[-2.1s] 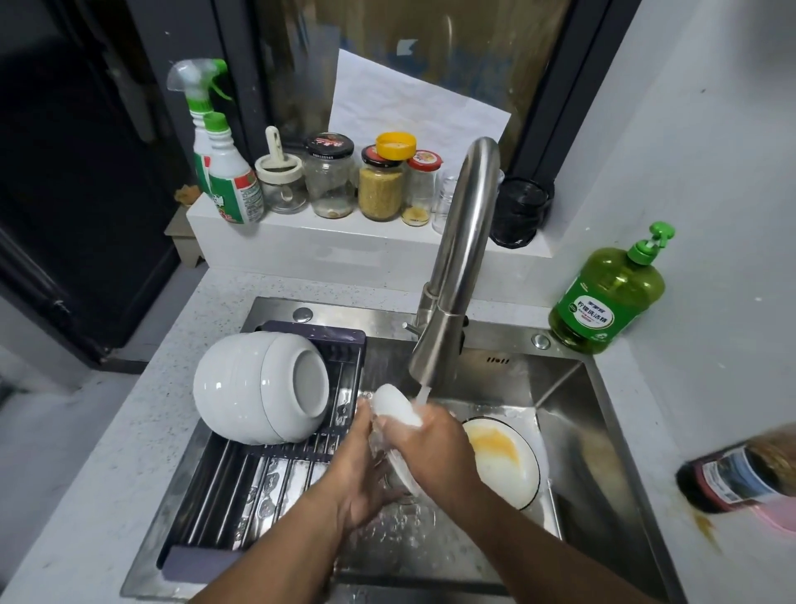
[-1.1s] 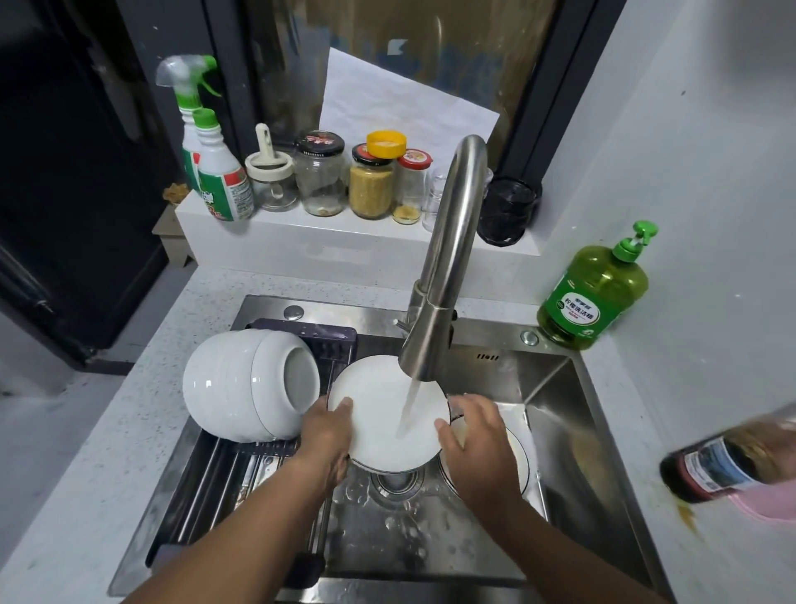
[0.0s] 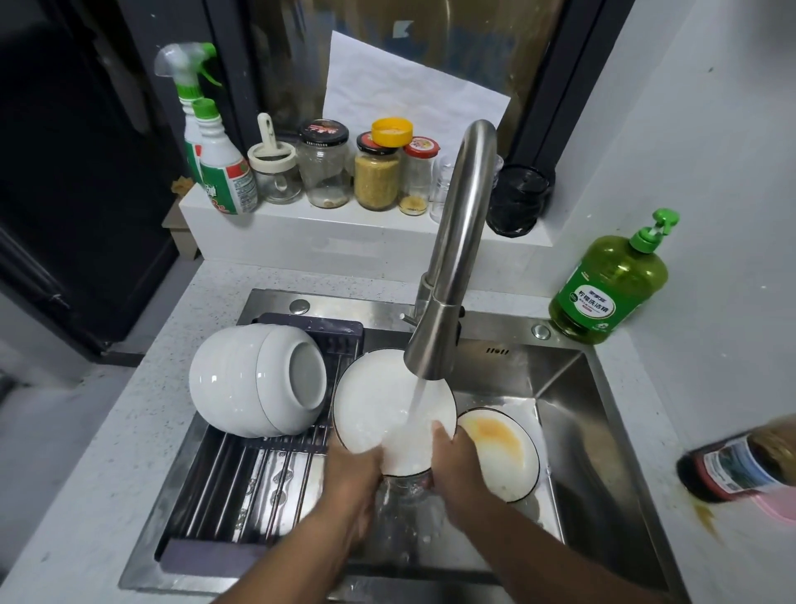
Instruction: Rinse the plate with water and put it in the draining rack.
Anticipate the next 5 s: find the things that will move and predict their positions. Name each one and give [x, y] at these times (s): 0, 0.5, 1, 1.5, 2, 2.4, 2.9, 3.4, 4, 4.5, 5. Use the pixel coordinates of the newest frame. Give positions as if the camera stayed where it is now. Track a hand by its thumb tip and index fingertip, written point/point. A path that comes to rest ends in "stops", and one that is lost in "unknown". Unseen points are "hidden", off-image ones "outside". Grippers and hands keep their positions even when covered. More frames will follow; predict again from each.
white ribbed plate with dark rim: [394, 412] [388, 428] [409, 427] [384, 445] [320, 379] [307, 371] [303, 379] stops
left hand: [399, 456]/[381, 420] [363, 409]/[358, 406] [391, 459]/[385, 438] [371, 438]/[370, 431] [313, 353]/[292, 338] [304, 345]/[282, 334] [303, 350]/[274, 339] [303, 355]/[279, 325] [389, 430]/[404, 427] [437, 440]/[448, 435] [464, 441]/[456, 440]
right hand: [432, 420]/[424, 435] [434, 416]/[420, 411] [445, 412]/[456, 442] [424, 413]/[426, 412] [322, 404]/[305, 422] [307, 385]/[284, 412] [299, 393]/[277, 420] [308, 410]/[293, 429] [426, 459]/[419, 459] [495, 452]/[501, 444] [523, 447]/[532, 448]

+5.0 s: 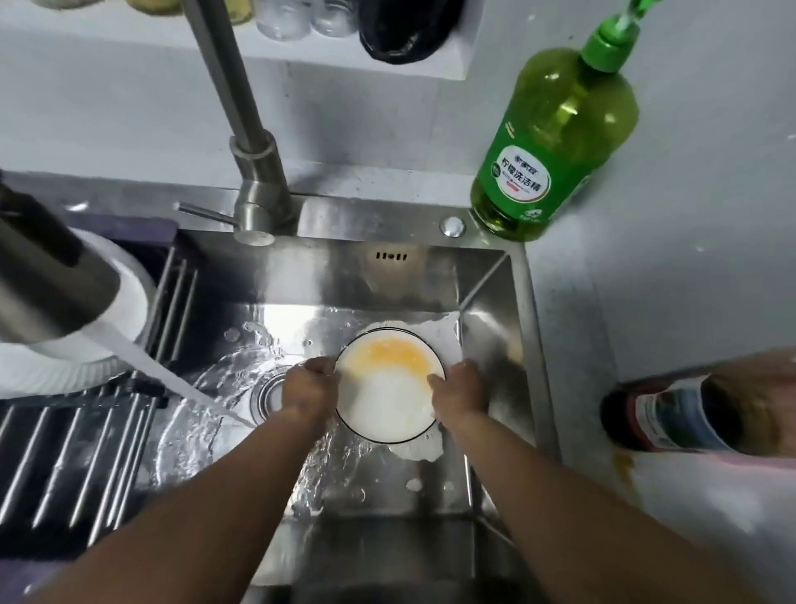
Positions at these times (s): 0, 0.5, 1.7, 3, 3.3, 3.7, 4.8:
white ribbed plate with dark rim: [389, 385] [388, 383] [192, 409] [172, 386] [170, 388] [155, 426] [189, 362]
left hand: [347, 375]/[340, 373] [334, 401]/[338, 370] [107, 444]/[142, 396] [101, 373]/[134, 370] [84, 382]/[123, 362] [99, 521]/[149, 427] [125, 337]/[203, 372]
right hand: [428, 377]/[440, 376] [447, 388]/[454, 377] [302, 379]/[283, 396] [235, 349]/[243, 339] [266, 342]/[263, 370] [202, 322]/[216, 333] [236, 250]/[236, 327]

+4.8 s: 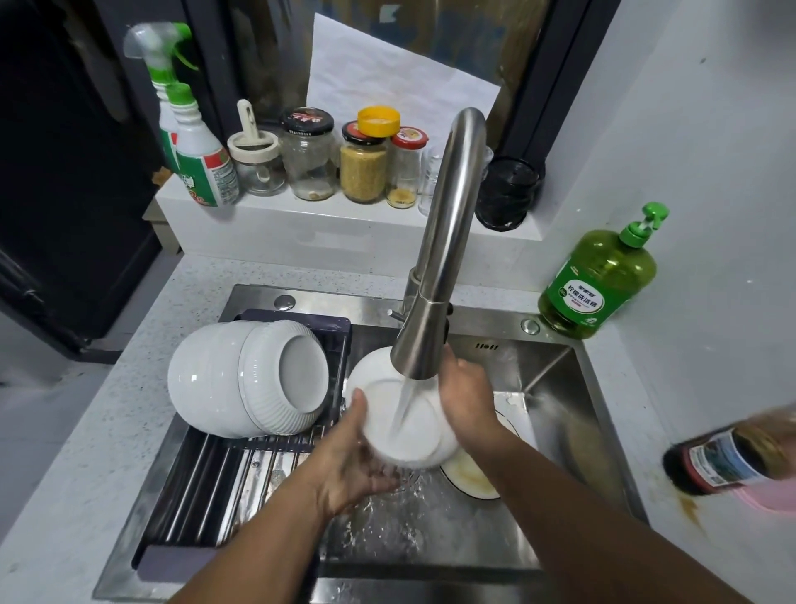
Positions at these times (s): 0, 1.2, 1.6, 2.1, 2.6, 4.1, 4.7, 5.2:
white ribbed plate with dark rim: [402, 408] [387, 405] [386, 400] [402, 412] [400, 447] [290, 421] [271, 422] [271, 421]
left hand: [365, 390]/[390, 420] [403, 456]/[380, 416] [357, 402]/[351, 392] [344, 387]/[388, 413] [358, 401]/[380, 431] [256, 423]/[248, 380] [233, 426]/[214, 384] [232, 418]/[211, 377]
right hand: [440, 340]/[435, 386] [428, 428]/[424, 438] [439, 400]/[449, 393] [363, 444]/[346, 427] [394, 429]/[387, 428] [301, 423]/[310, 370] [271, 417]/[287, 372] [274, 410]/[296, 360]

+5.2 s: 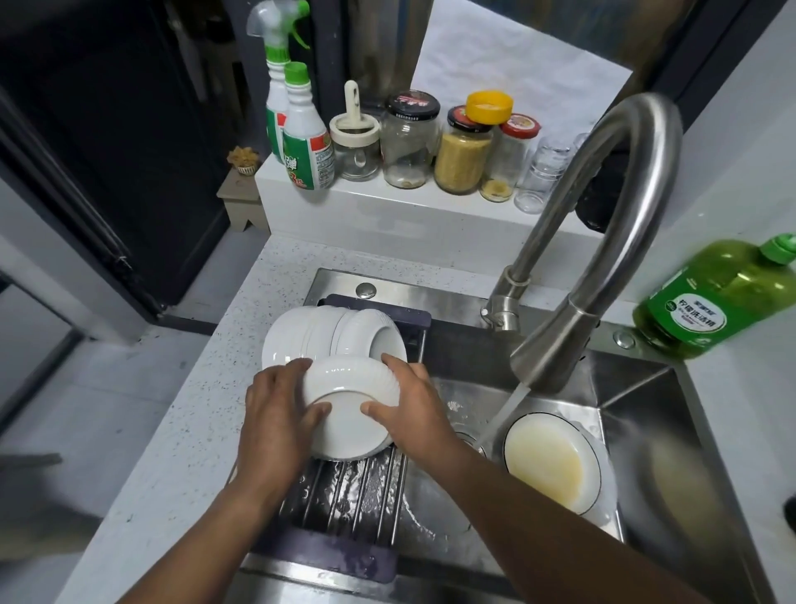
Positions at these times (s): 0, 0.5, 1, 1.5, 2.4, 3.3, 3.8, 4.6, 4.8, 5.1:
white ribbed plate with dark rim: [552, 463] [552, 463] [552, 463] [552, 463] [548, 462] [476, 445] [488, 445] [480, 477] [478, 443] [472, 432]
left hand: [324, 404]/[307, 361] [388, 417]/[393, 366] [470, 432]/[475, 419] [529, 423]/[538, 429] [502, 462]/[497, 448] [433, 442]/[443, 432] [459, 399]/[479, 443] [484, 467]/[471, 443] [473, 450]/[459, 432] [471, 412]/[467, 407]
right hand: [364, 401]/[386, 351] [429, 447]/[423, 418] [528, 436]/[527, 453] [586, 439]/[586, 431] [596, 471]/[592, 468] [517, 450]/[514, 418] [488, 439]/[492, 441] [465, 390]/[466, 399] [513, 392]/[507, 391] [471, 382]/[466, 372]

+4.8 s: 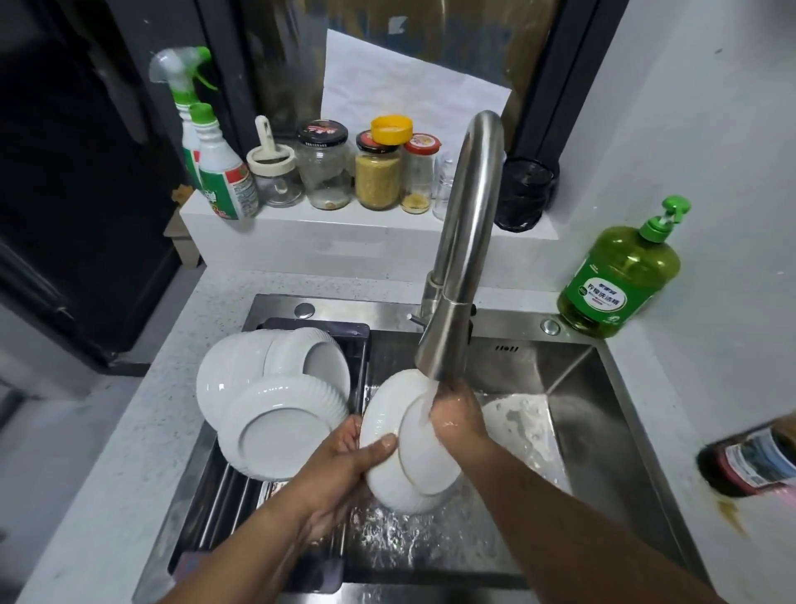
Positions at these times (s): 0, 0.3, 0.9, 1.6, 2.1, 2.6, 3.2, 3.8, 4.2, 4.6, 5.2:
white ribbed plate with dark rim: [410, 441] [403, 431] [409, 425] [421, 430] [425, 427] [421, 411] [442, 421] [434, 427] [420, 430] [427, 416] [433, 417]
left hand: [398, 446]/[389, 433] [400, 412]/[399, 408] [379, 405]/[390, 395] [396, 423]/[409, 419] [381, 409]/[385, 411] [398, 429]/[389, 424] [380, 389]/[426, 415] [373, 385]/[409, 411] [376, 382]/[384, 374] [378, 386]/[381, 372] [438, 485]/[438, 453]
right hand: [444, 388]/[442, 388] [393, 383]/[400, 375] [446, 378]/[443, 407] [443, 406]/[450, 436] [470, 428]/[462, 437] [438, 442]/[435, 462] [396, 437]/[385, 429] [389, 442]/[385, 451] [445, 431]/[459, 426] [473, 416]/[464, 415] [456, 445]/[449, 444]

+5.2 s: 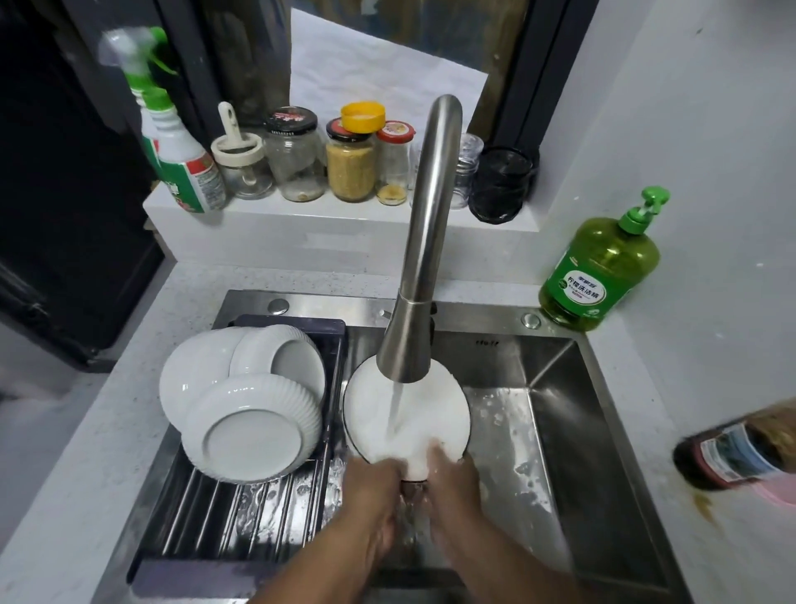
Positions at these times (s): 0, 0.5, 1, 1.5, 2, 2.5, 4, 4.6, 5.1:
white ribbed plate with dark rim: [405, 416] [407, 429] [394, 446] [398, 466] [423, 428] [426, 492] [227, 447] [242, 438] [236, 442]
left hand: [409, 486]/[411, 453] [411, 484]/[409, 430] [381, 443]/[382, 439] [399, 499]/[415, 472] [314, 444]/[330, 436] [324, 503]/[340, 462] [201, 453]/[198, 399] [220, 429]/[205, 390] [265, 403]/[261, 385]
right hand: [430, 444]/[424, 443] [456, 424]/[441, 442] [429, 424]/[428, 437] [425, 466]/[417, 479] [464, 431]/[456, 403] [473, 473]/[457, 488] [256, 438]/[286, 422] [269, 425]/[295, 423] [329, 428]/[318, 447]

